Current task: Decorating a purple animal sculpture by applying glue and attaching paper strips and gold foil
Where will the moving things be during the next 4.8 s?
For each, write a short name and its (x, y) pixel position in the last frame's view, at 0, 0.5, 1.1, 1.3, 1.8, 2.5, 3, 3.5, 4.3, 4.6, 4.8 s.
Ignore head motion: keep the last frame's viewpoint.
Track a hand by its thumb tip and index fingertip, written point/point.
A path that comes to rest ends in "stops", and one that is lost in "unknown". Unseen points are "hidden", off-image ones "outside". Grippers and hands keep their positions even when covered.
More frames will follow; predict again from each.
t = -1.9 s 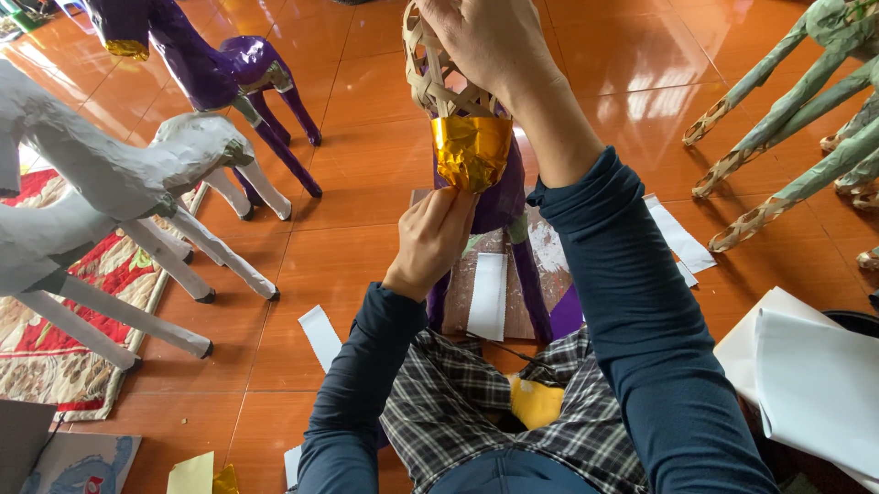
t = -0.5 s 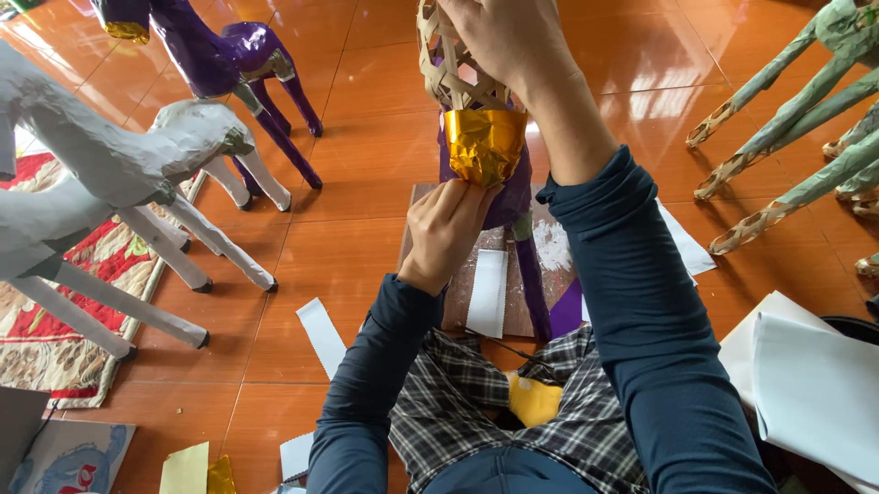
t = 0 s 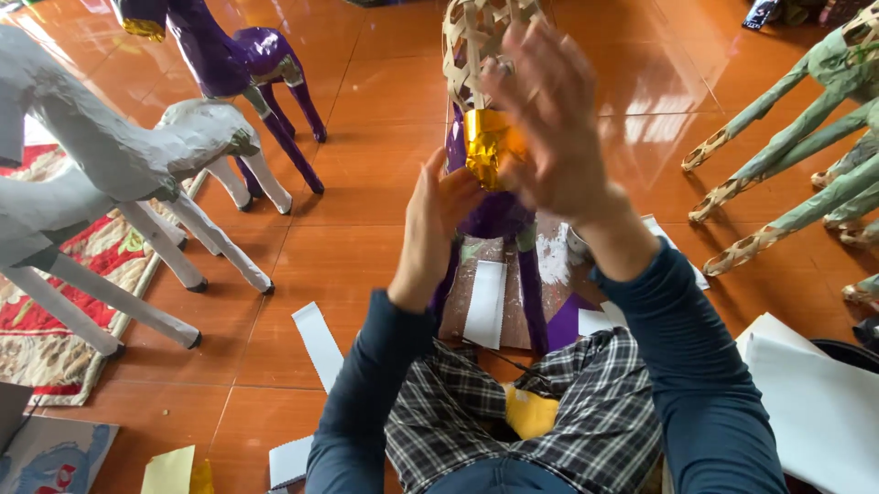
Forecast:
purple horse sculpture with woven head and gold muzzle: (489, 172) (502, 170) (496, 188) (495, 211) (511, 226) (491, 218) (487, 202) stops
thin glue brush: (508, 360) (508, 360) (508, 360) (508, 360) (508, 360) (501, 371) (509, 324) (620, 265) (588, 274) (590, 295) (600, 277)
left hand: (423, 172)/(447, 147) (447, 110)/(502, 101) (426, 141)/(469, 135) (431, 256)/(423, 247) (450, 311)/(439, 290) (443, 343)/(434, 347) (439, 329)/(445, 328) (482, 375)/(463, 355) (474, 361)/(464, 356) (471, 351)/(468, 349) (476, 339)/(470, 342)
right hand: (496, 159)/(480, 73) (538, 100)/(490, 44) (591, 96)/(577, 110) (558, 236)/(564, 222) (531, 323)/(543, 313) (507, 384)/(513, 369) (533, 364)/(529, 352) (634, 300)/(635, 293) (589, 301)/(590, 294) (595, 304)/(591, 295) (604, 314)/(596, 307)

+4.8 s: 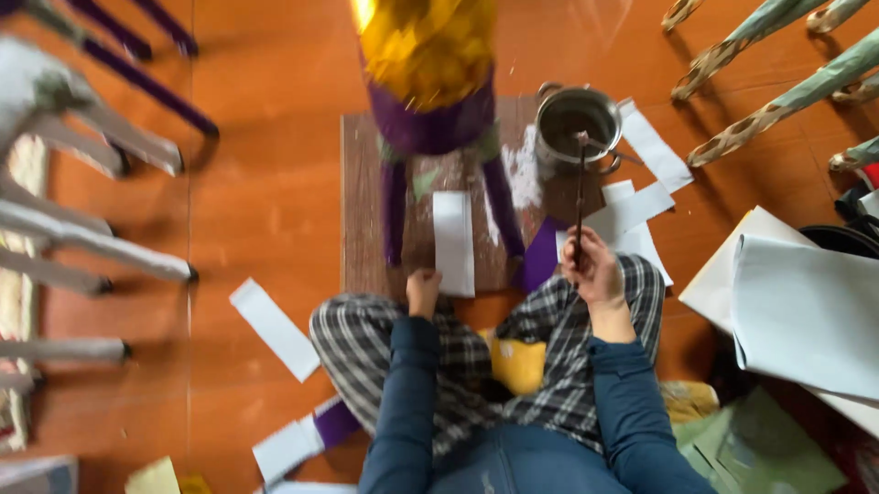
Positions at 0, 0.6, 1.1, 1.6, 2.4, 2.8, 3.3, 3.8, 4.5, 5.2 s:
purple horse sculpture with woven head and gold muzzle: (433, 110) (433, 110) (433, 110) (433, 110) (433, 110) (433, 110) (433, 110) (433, 110) (357, 79) (353, 75)
thin glue brush: (580, 199) (434, 238) (430, 237) (448, 272) (471, 319) (468, 305) (461, 323) (453, 346) stops
white-backed purple paper strip: (453, 243) (429, 253) (420, 245) (423, 238) (417, 232) (394, 249) (405, 346) (369, 307) (209, 71) (183, 8)
left hand: (442, 271)/(435, 272) (452, 284)/(450, 286) (449, 288)/(437, 279) (456, 304)/(442, 288) (428, 254)/(425, 255) (410, 257)/(403, 244) (401, 309)/(417, 263) (412, 277)/(417, 236) outside outside
right hand: (582, 234)/(573, 226) (466, 260)/(452, 245) (463, 272)/(449, 247) (488, 318)/(467, 286) (492, 346)/(480, 327) (482, 334)/(478, 313) (473, 288)/(433, 285) (420, 199)/(393, 201) outside outside

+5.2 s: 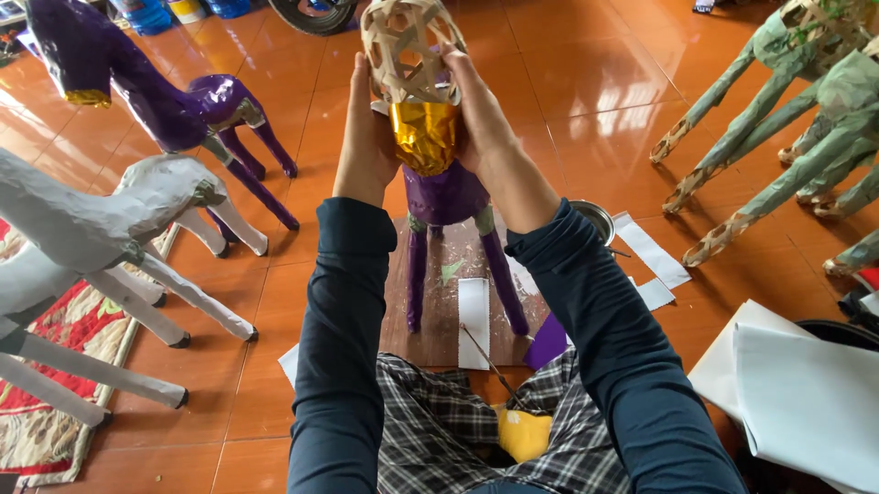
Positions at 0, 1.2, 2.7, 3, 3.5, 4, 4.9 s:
purple horse sculpture with woven head and gold muzzle: (437, 158) (418, 191) (414, 197) (408, 198) (396, 203) (377, 210) (393, 184)
white-backed purple paper strip: (383, 107) (423, 230) (443, 219) (437, 227) (427, 240) hidden hidden
left hand: (358, 61)/(411, 54) (353, 233)/(376, 230) (378, 251)/(346, 202) (377, 249)/(345, 196) (367, 254)/(335, 203) (336, 236)/(331, 205) (372, 223)/(337, 161)
right hand: (444, 49)/(422, 55) (430, 261)/(422, 250) (449, 232)/(434, 194) (428, 263)/(429, 201) (430, 262)/(421, 229) (432, 249)/(420, 231) (438, 246)/(426, 236)

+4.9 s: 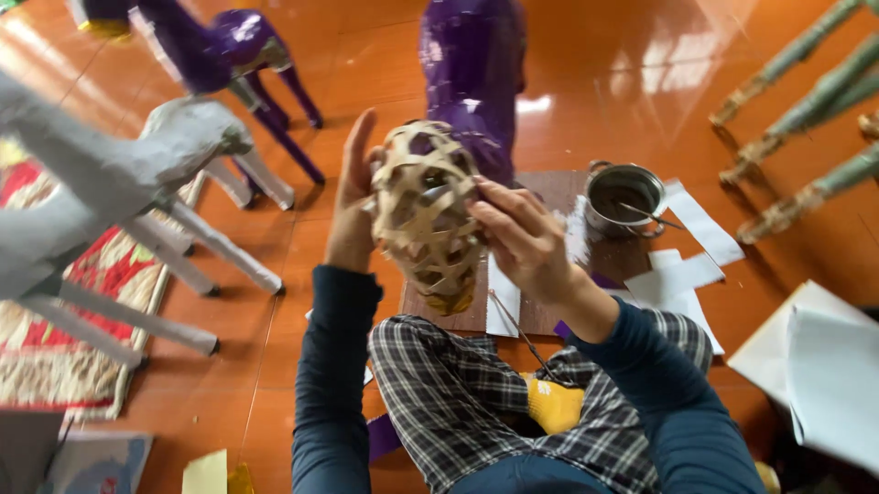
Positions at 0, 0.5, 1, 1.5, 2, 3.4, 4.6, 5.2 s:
purple horse sculpture with woven head and gold muzzle: (450, 144) (478, 119) (494, 157) (497, 139) (493, 148) stops
thin glue brush: (521, 333) (521, 333) (521, 333) (521, 333) (521, 333) (509, 334) (628, 216) (608, 245)
white-backed purple paper strip: (503, 299) (503, 299) (503, 299) (503, 299) (503, 299) (503, 299) (503, 299) (542, 198)
left hand: (404, 186)/(368, 115) (380, 150)/(328, 83) (470, 253)/(449, 219) (469, 266)/(453, 237) (447, 253)/(422, 225) (474, 336)/(470, 334) (509, 341)/(478, 325) (503, 330)/(482, 321)
right hand: (478, 216)/(466, 204) (472, 188)/(466, 169) (549, 49)/(546, 57) outside outside (534, 364)/(535, 343) (634, 248)/(626, 241) (614, 275)/(606, 268)

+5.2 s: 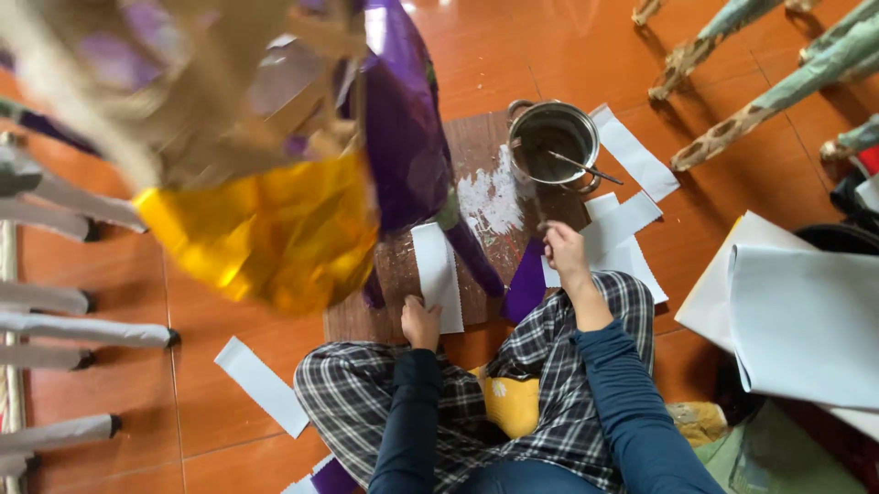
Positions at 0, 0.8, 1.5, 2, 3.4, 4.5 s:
purple horse sculpture with woven head and gold muzzle: (357, 158) (357, 158) (357, 158) (357, 158) (357, 158) (214, 100)
thin glue brush: (541, 220) (424, 281) (419, 297) (432, 324) hidden (418, 354)
white-backed purple paper strip: (437, 277) (418, 265) (394, 257) (392, 256) (375, 312) (295, 80)
left hand: (443, 304)/(419, 299) (429, 281)/(423, 283) (430, 303)/(416, 290) (427, 303)/(410, 280) (371, 297)/(365, 268) (97, 76)/(179, 43)
right hand: (550, 229)/(542, 221) (475, 313)/(460, 293) (462, 324)/(449, 308) (471, 350)/(463, 340) (429, 260)/(388, 283) (255, 33)/(229, 11)

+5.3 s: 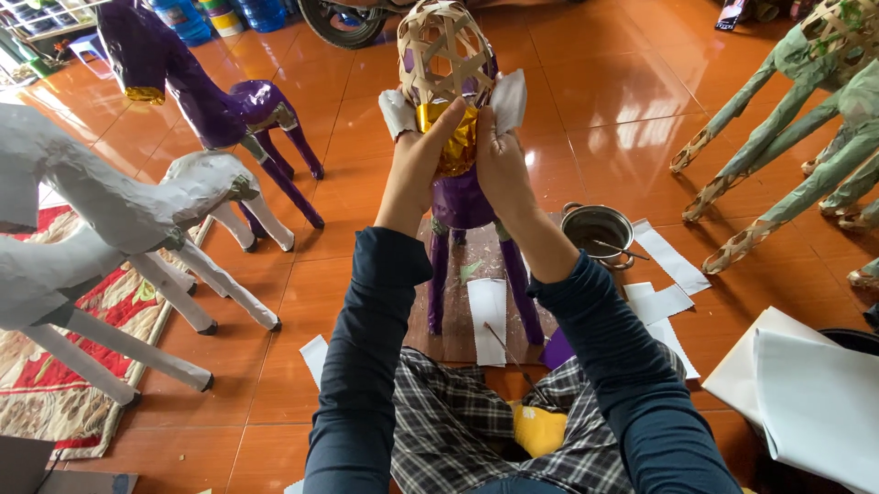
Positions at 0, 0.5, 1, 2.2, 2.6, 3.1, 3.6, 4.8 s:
purple horse sculpture with woven head and gold muzzle: (456, 151) (461, 155) (463, 166) (463, 174) (463, 175) (459, 177) (480, 158) (472, 162)
white-backed purple paper strip: (501, 104) (473, 98) (405, 112) (425, 104) hidden hidden hidden hidden
left hand: (455, 109)/(443, 93) (454, 115)/(459, 112) (450, 107)/(424, 78) (429, 109)/(434, 97) (403, 110)/(437, 98) (419, 106)/(391, 92) (414, 307)/(414, 301) (441, 198)/(455, 181)
right hand: (485, 113)/(469, 128) (476, 119)/(501, 56) (455, 93)/(480, 36) (454, 85)/(457, 55) (451, 83)/(463, 39) (442, 91)/(451, 52) (518, 239)/(507, 239) (509, 191)/(475, 167)

